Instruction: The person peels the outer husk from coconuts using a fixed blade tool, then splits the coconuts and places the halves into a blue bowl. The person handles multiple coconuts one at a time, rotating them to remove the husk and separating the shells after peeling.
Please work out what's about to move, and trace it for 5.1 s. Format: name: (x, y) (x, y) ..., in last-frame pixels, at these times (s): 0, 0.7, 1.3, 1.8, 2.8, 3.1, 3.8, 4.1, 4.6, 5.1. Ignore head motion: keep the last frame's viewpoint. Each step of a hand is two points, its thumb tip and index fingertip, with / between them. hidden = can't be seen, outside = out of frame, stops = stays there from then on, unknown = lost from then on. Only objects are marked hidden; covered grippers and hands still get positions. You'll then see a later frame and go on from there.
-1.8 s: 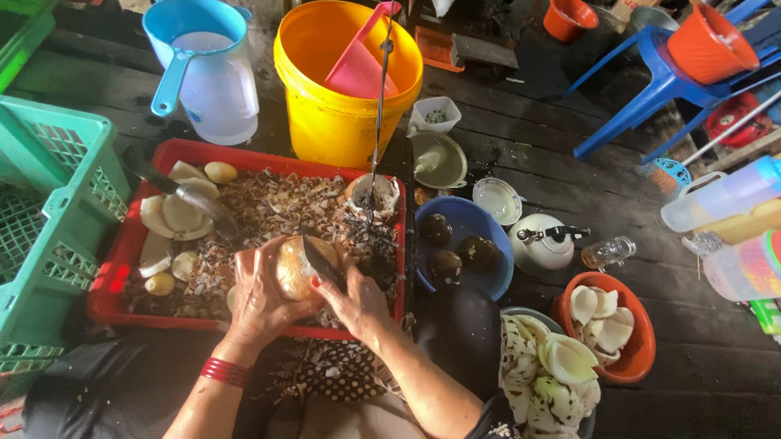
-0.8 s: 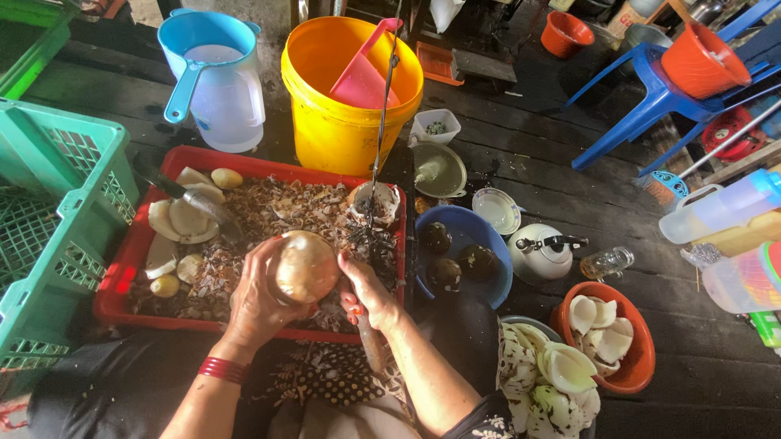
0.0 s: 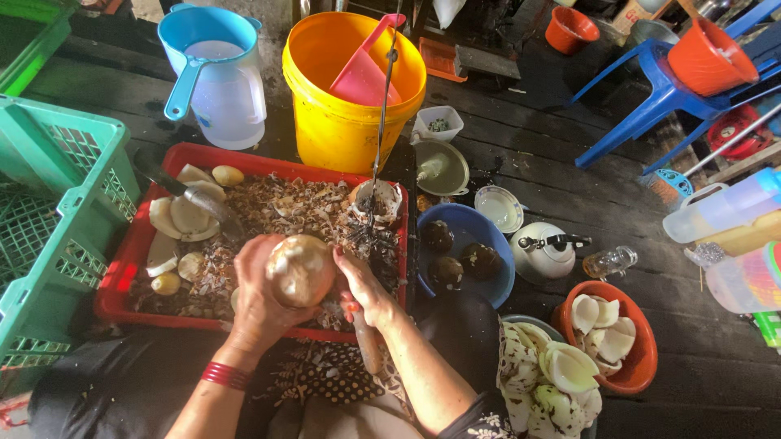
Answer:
large wooden-handled knife: (358, 313) (325, 284) (356, 305) (313, 268) (352, 303) (322, 281) (321, 287) (334, 263) (332, 260) (329, 270)
left hand: (318, 310)/(276, 239) (315, 301)/(286, 232) (312, 305)/(274, 229) (313, 296)/(287, 231) (319, 298)/(285, 240) (315, 303)/(276, 239) (319, 301)/(286, 237) (324, 296)/(288, 237) stops
right hand: (336, 252)/(325, 261) (300, 291)/(335, 234) (328, 265)/(326, 253) (296, 272)/(331, 238) (321, 235)/(325, 242) (308, 282)/(334, 238) (302, 292)/(337, 240) (309, 255)/(327, 253) (313, 244)/(327, 249) (313, 264)/(329, 246)

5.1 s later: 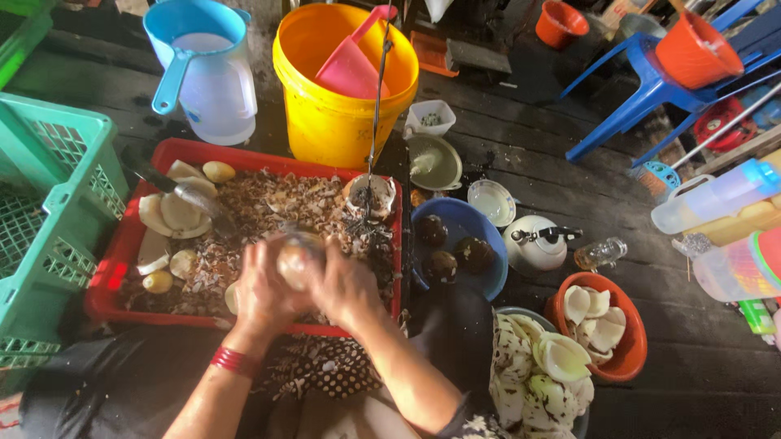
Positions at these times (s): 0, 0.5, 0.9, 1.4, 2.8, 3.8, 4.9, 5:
large wooden-handled knife: (326, 262) (326, 275) (347, 275) (326, 248) (318, 274) stops
right hand: (309, 256)/(325, 238) (305, 278)/(340, 239) (322, 234)/(321, 239) (316, 243)/(338, 242) (304, 281)/(337, 241) (318, 262)/(335, 248) (310, 280)/(341, 236) (304, 280)/(338, 240)

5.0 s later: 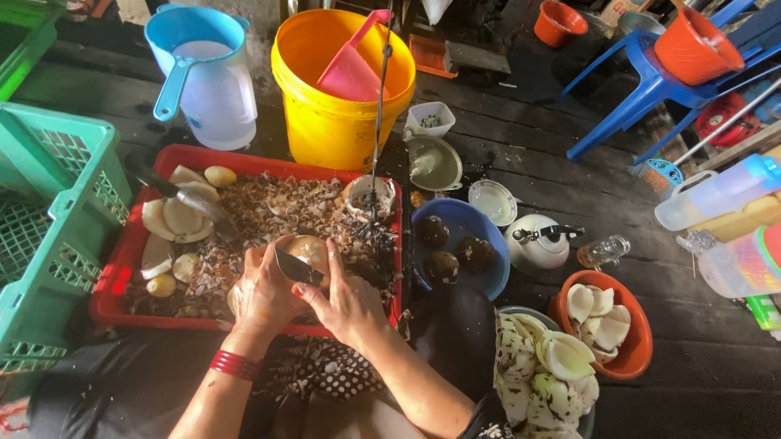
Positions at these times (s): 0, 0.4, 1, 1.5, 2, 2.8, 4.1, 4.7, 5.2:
large wooden-handled knife: (318, 279) (357, 309) (367, 308) (319, 277) (363, 299) (358, 282) (363, 281) (316, 279) (319, 282)
left hand: (316, 287)/(289, 236) (312, 314)/(279, 240) (308, 294)/(270, 238) (307, 304)/(290, 232) (325, 303)/(297, 239) (318, 302)/(292, 233) (321, 303)/(288, 229) (315, 292)/(288, 235) (322, 298)/(280, 232)
right hand: (302, 283)/(336, 244) (344, 246)/(339, 269) (331, 259)/(319, 272) (301, 282)/(336, 233) (322, 237)/(321, 247) (329, 242)/(338, 231) (333, 255)/(346, 237) (305, 287)/(339, 249) (323, 271)/(342, 245)

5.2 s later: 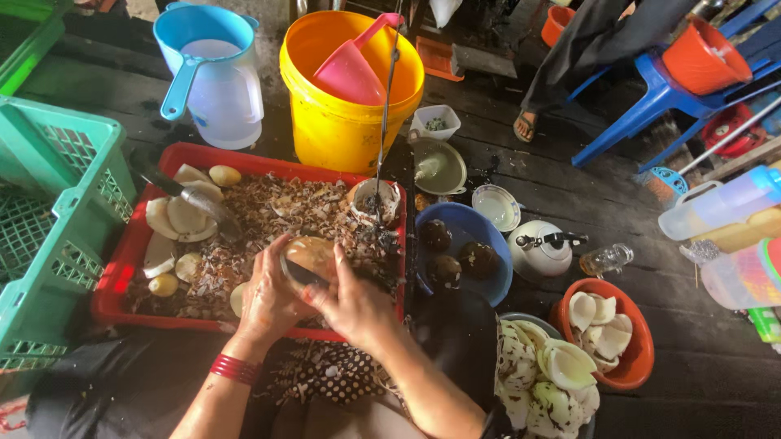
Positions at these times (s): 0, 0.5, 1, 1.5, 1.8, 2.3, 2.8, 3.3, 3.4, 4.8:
large wooden-handled knife: (321, 284) (365, 309) (372, 317) (368, 310) (366, 308) (358, 237) (310, 205) (287, 202) stops
left hand: (324, 300)/(282, 233) (323, 304)/(280, 231) (320, 294)/(293, 240) (310, 312)/(274, 238) (309, 307)/(267, 235) (317, 312)/(288, 230) (311, 312)/(291, 235) (325, 311)/(264, 242) (328, 307)/(264, 247) (321, 297)/(264, 246)
right hand: (325, 273)/(344, 245) (340, 253)/(327, 259) (346, 240)/(335, 252) (351, 250)/(333, 242) (358, 247)/(333, 252) (353, 248)/(356, 231) (341, 215)/(331, 209) (366, 281)/(345, 234) (367, 281)/(344, 234) (378, 274)/(359, 233)

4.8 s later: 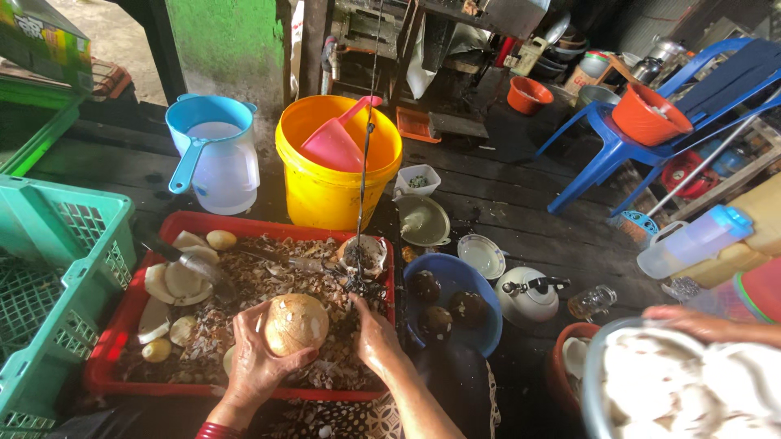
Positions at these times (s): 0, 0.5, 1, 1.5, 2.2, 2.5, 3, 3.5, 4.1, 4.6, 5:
small metal peeler: hidden hidden hidden hidden (344, 313) (350, 306) (343, 290) (334, 300) (329, 288) (308, 285) (310, 300)
left hand: (316, 353)/(261, 305) (315, 351)/(261, 305) (315, 350)/(260, 304) (315, 352)/(262, 304) (313, 353)/(261, 304) (316, 354)/(261, 304) (317, 352)/(263, 302) (314, 354)/(261, 305) (315, 359)/(266, 299) (309, 359)/(273, 293) (317, 347)/(288, 292)
right hand: (371, 328)/(352, 288) (367, 319)/(362, 288) (358, 301)/(362, 306) (358, 304)/(359, 306) (343, 330)/(354, 300) (356, 325)/(356, 295) (345, 308)/(352, 292) (344, 317)/(339, 293) (333, 307)/(327, 296) (323, 298)/(305, 295) (313, 303)/(303, 298)

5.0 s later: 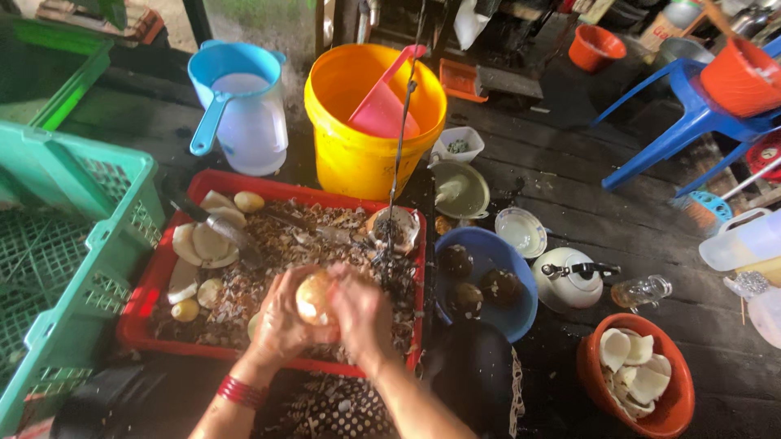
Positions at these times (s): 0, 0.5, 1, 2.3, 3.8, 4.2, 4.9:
small metal peeler: (338, 274) (340, 263) (340, 255) hidden (340, 249) (335, 258) hidden
right hand: (341, 279)/(331, 271) (342, 276)/(332, 278) (346, 275)/(332, 275) (331, 292)/(330, 287) (346, 260)/(332, 262) (341, 265)/(328, 275) (342, 286)/(335, 279)

